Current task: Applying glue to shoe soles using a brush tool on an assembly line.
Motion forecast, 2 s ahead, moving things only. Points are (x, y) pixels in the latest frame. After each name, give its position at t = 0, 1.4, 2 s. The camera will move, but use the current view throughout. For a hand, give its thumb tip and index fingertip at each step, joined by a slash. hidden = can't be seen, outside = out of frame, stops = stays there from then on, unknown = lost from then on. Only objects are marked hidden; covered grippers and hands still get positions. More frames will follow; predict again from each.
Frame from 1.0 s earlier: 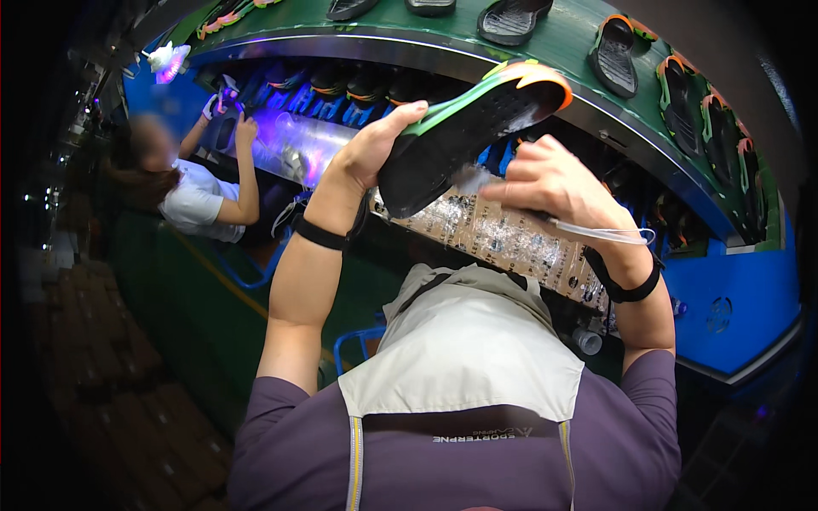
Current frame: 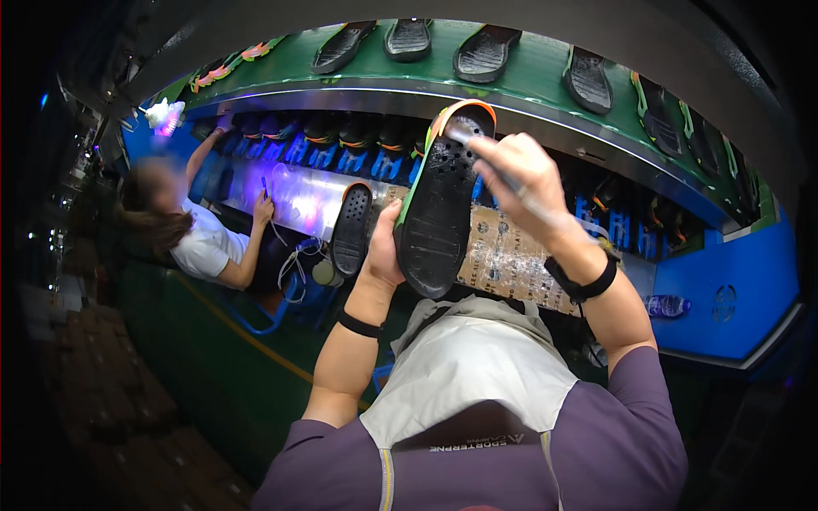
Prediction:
black shoe sole with green and orange rim: (442, 199) (328, 105) (296, 60)
glue brush with tube: (501, 172) (499, 213) (512, 224)
left hand: (396, 198)/(446, 192) (275, 113)/(345, 94) (295, 92)/(283, 93)
right hand: (479, 169)/(471, 143) (491, 221)/(487, 200) (507, 231)/(503, 216)

